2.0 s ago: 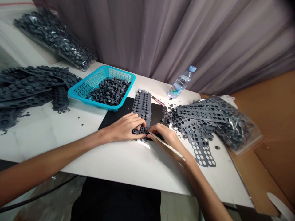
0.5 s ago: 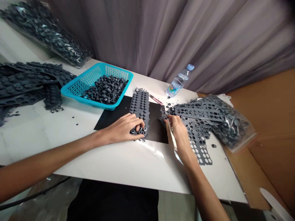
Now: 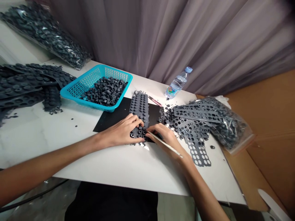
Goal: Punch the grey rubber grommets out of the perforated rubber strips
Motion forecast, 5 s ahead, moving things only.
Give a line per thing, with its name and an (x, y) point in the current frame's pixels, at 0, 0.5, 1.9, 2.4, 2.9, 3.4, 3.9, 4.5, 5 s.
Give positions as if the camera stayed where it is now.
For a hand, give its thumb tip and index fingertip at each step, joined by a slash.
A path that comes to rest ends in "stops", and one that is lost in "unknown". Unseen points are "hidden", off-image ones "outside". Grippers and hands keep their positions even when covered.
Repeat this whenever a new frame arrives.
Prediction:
thin wooden stick tool: (165, 144) (163, 147) (160, 145) (159, 148) (162, 137) (164, 141) (160, 143) (158, 146) (159, 139)
left hand: (144, 139)/(144, 127) (144, 140)/(144, 128) (139, 128)/(138, 128) (139, 129)/(138, 128) (139, 130)/(140, 127) (138, 131)/(138, 132) (139, 127)/(140, 124) stops
right hand: (149, 135)/(148, 132) (147, 134)/(145, 129) (143, 136)/(143, 133) (142, 133)/(141, 127) (157, 121)/(158, 117) (149, 128)/(150, 127) (143, 133)/(144, 130) (142, 131)/(141, 125) (152, 122)/(152, 118)

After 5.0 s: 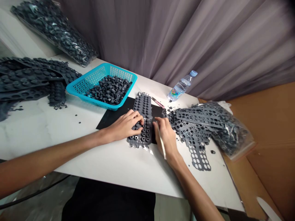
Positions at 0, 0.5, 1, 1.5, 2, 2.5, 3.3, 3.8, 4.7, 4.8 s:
thin wooden stick tool: (161, 141) (168, 140) (167, 145) (167, 146) (166, 149) (169, 140) (168, 145) stops
right hand: (155, 123)/(155, 119) (155, 127)/(156, 125) (151, 135)/(152, 134) (151, 134)/(149, 131) (150, 134)/(148, 130) (163, 125)/(164, 120) (151, 134)/(151, 132) (150, 133)/(147, 128) (151, 134)/(151, 132) (151, 134)/(150, 132)

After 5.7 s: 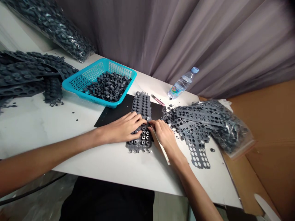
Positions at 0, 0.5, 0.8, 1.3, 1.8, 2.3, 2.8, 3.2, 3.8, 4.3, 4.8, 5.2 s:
thin wooden stick tool: (161, 146) (164, 145) (164, 144) (163, 144) (167, 142) (168, 142) (165, 143) (162, 147) (171, 139) (167, 144) (165, 145) (164, 147)
right hand: (150, 127)/(150, 123) (150, 128)/(149, 124) (151, 128)/(150, 126) (150, 129)/(149, 126) (151, 130)/(152, 130) (152, 131)/(152, 130) (150, 130)/(150, 127) (150, 127)/(151, 124) (159, 124)/(160, 121) (150, 132)/(150, 132) (147, 133)/(149, 132) (147, 132)/(147, 127)

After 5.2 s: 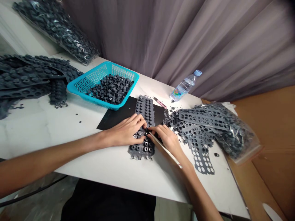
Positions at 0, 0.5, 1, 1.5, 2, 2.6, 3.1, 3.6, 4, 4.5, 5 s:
thin wooden stick tool: (166, 150) (164, 153) (169, 152) (166, 151) (164, 154) (174, 144) (168, 148) (166, 149) (164, 150) (176, 145) (173, 147)
right hand: (149, 134)/(149, 129) (148, 134)/(149, 130) (151, 136)/(153, 135) (149, 135)/(151, 132) (150, 133)/(149, 130) (162, 128)/(163, 122) (150, 137)/(152, 135) (149, 135)/(148, 129) (153, 129)/(153, 124) (158, 132)/(159, 132) (156, 136)/(156, 134)

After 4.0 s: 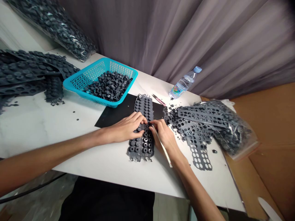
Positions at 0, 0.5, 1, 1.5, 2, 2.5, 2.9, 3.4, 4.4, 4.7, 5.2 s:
thin wooden stick tool: (163, 147) (175, 142) (172, 144) (169, 149) (170, 147) (171, 146) (170, 147) (169, 150) (174, 140) (168, 144) (166, 143)
right hand: (152, 126)/(151, 122) (157, 130)/(157, 129) (155, 133)/(155, 131) (153, 132)/(151, 128) (154, 134)/(154, 133) (155, 133)/(155, 133) (154, 133)/(152, 130) (153, 130)/(151, 126) (162, 125)/(164, 120) (154, 129)/(155, 128) (152, 129)/(153, 127)

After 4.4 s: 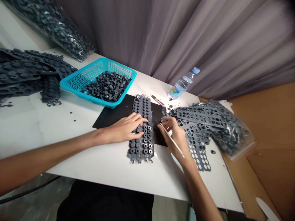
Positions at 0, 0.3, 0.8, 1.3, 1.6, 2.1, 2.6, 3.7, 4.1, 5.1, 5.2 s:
thin wooden stick tool: (172, 141) (167, 145) (165, 144) (165, 145) (166, 142) (166, 145) (165, 145) (166, 146) (166, 146) (169, 144) (170, 144)
right hand: (161, 125)/(163, 121) (153, 130)/(154, 129) (150, 130)/(152, 127) (152, 128)/(150, 124) (153, 128)/(153, 123) (152, 130)/(153, 128) (152, 130)/(152, 126) (151, 131)/(153, 129) (151, 132)/(153, 130) (154, 130)/(156, 129) (155, 128)/(155, 128)

